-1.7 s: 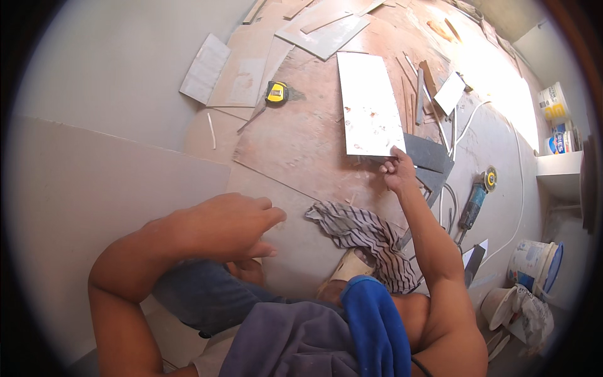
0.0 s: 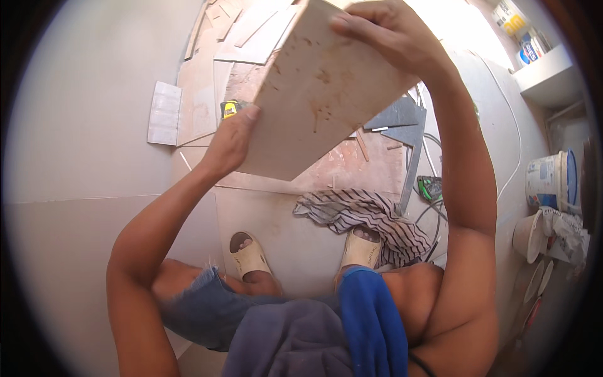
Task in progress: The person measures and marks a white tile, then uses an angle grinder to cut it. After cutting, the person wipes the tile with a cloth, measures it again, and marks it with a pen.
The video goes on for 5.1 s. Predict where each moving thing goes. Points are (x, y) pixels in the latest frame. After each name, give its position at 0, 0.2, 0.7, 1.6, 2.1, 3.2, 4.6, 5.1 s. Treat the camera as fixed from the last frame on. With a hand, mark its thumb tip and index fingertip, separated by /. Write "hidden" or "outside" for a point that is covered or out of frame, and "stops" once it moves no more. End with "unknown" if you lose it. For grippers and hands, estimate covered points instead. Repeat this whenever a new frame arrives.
large white tile: (316, 94) (306, 107) (294, 136) (290, 130) (283, 143) (292, 135) stops
striped cloth: (372, 217) (372, 217) (368, 212) (334, 177) (318, 150) (305, 142) (296, 131) (321, 155)
left hand: (258, 106)/(269, 116) (253, 95)/(261, 119) (259, 122)/(266, 141) (266, 141)/(269, 150) (274, 173)/(266, 152) (221, 229)/(217, 202) (213, 232)/(203, 200) (233, 219)/(227, 176)
right hand: (335, 24)/(345, 36) (359, 24)/(366, 20) (340, 232)/(324, 207) (304, 174)/(298, 148) (282, 107)/(277, 101) (272, 104)/(270, 100) (268, 92)/(268, 91) (278, 147)/(279, 138)

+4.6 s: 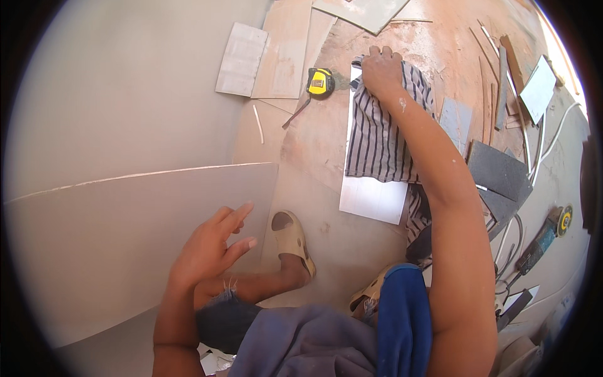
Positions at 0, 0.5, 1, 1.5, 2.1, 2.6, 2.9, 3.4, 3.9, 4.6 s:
striped cloth: (386, 137) (398, 194) (398, 142) (383, 133) (403, 185) (461, 247) (463, 265) (451, 299) stops
small white tile: (241, 59) (241, 59) (241, 59) (241, 59) (241, 59) (241, 59) (241, 59) (238, 64) (250, 57) (373, 76)
left hand: (250, 243)/(249, 205) (268, 254)/(274, 208) (254, 249)/(255, 204) (256, 254)/(255, 210) (292, 268)/(299, 221) (328, 123)/(321, 104) (271, 81)/(266, 89) (237, 83)/(235, 89) (235, 76)/(235, 77) (310, 74)/(317, 71)
right hand: (367, 72)/(367, 69) (358, 151)/(363, 138) (379, 84)/(382, 78) (360, 82)/(361, 77) (354, 188)/(354, 185) (408, 259)/(411, 253) (416, 277)/(423, 270) (420, 286)/(428, 284) (438, 265)/(442, 261) (473, 217)/(473, 217)

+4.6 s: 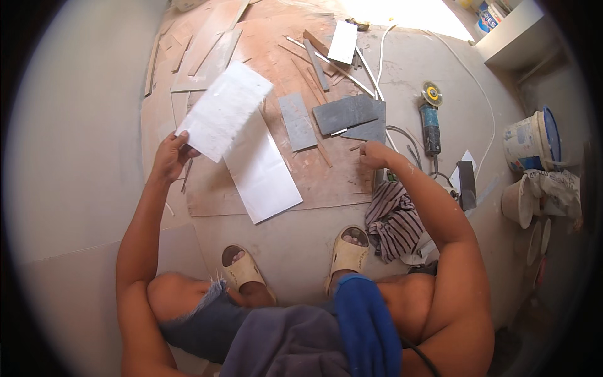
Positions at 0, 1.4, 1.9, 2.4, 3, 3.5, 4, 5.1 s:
small white tile: (224, 111) (272, 137) (270, 140) (267, 143) (275, 141) (283, 136) (283, 136) (280, 140)
green tape measure: (384, 176) (384, 176) (384, 176) (384, 176) (396, 177) (341, 183) (326, 220) (368, 197)
left hand: (184, 132)/(188, 130) (232, 137)/(231, 138) (230, 141)/(228, 145) (232, 145)/(226, 149) (240, 148)/(232, 151) (317, 179)/(315, 175) (297, 189)/(294, 194) (239, 166)/(235, 172)
right hand: (362, 160)/(364, 161) (384, 164)/(385, 164) (459, 206)/(459, 207) (464, 196)/(462, 197) (392, 186)/(404, 171) (344, 184)/(343, 179) (317, 214)/(320, 223) (363, 176)/(368, 185)

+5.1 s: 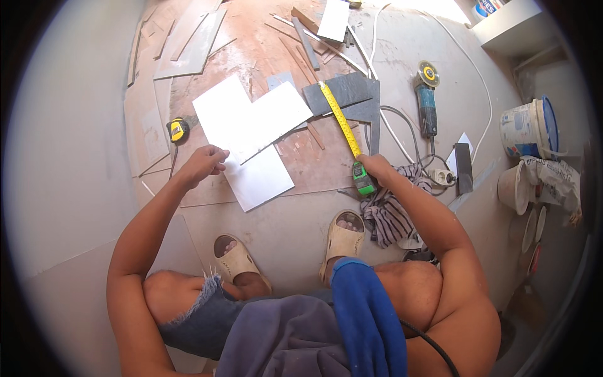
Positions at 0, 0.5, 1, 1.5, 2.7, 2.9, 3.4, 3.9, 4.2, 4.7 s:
small white tile: (269, 123) (269, 122) (264, 123) (267, 121) (266, 122) (265, 123) (268, 129) (244, 118) (227, 112) (256, 127)
green tape measure: (363, 179) (362, 180) (351, 179) (361, 177) (363, 178) (363, 177) (361, 178) (362, 150) (359, 146) (368, 155)
left hand: (226, 152)/(223, 158) (227, 156)/(223, 162) (230, 159)/(223, 159) (248, 160)/(225, 123) (238, 144)/(236, 116) (235, 143)/(237, 115) (232, 128)/(227, 136) (233, 145)/(228, 163) (229, 150)/(224, 166) (228, 136)/(236, 155)
right hand: (357, 158)/(362, 166) (356, 157)/(363, 167) (339, 159)/(345, 170) (348, 157)/(349, 169) (351, 159)/(352, 171) (351, 158)/(352, 171) (351, 157)/(349, 168) (358, 123)/(348, 136) (354, 120)/(345, 133) (363, 130)/(355, 144)

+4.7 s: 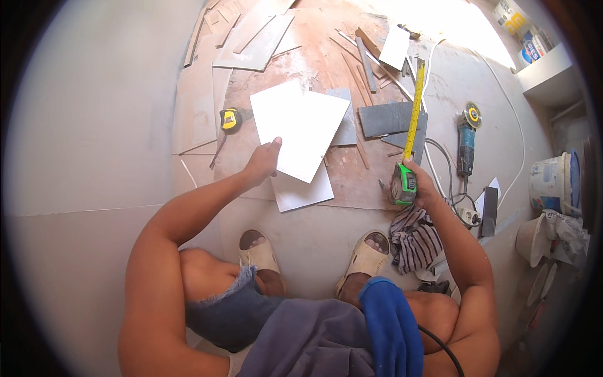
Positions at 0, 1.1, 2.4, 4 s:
striped cloth: (415, 238) (415, 238) (421, 240) (465, 276)
small white tile: (311, 135) (299, 140) (307, 172) (307, 172)
green tape measure: (403, 184) (397, 194) (283, 201) (226, 176)
left hand: (279, 137)/(282, 157) (268, 146)/(274, 160) (295, 165)/(298, 182) (245, 162)/(236, 171)
right hand: (406, 158)/(395, 170) (396, 169)/(389, 180) (400, 224)/(417, 195) (449, 229)/(451, 229)

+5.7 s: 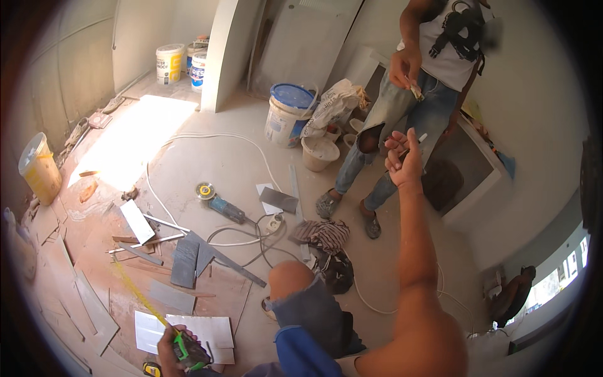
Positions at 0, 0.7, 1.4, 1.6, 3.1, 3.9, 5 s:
green tape measure: (190, 351) (210, 355) (204, 349) (193, 340) hidden hidden hidden
black pen with white cap: (411, 148) (429, 142) (387, 221) (376, 224) (323, 232) (302, 289) (316, 320)
folded banknotes: (416, 90) (414, 125) (373, 220) (363, 229) (311, 238) (290, 291) (324, 336)
left hand: (163, 324)/(179, 329) (191, 329)/(205, 333) (187, 333)/(198, 332) (176, 328)/(186, 326) (287, 340)/(270, 342) (287, 332)/(272, 333) (284, 349)/(282, 348)
right hand: (415, 129)/(396, 134) (422, 129)/(417, 126) (380, 223)/(379, 223) (361, 224)/(362, 220) (315, 240)/(315, 241) (295, 294)/(290, 290) (323, 332)/(317, 330)

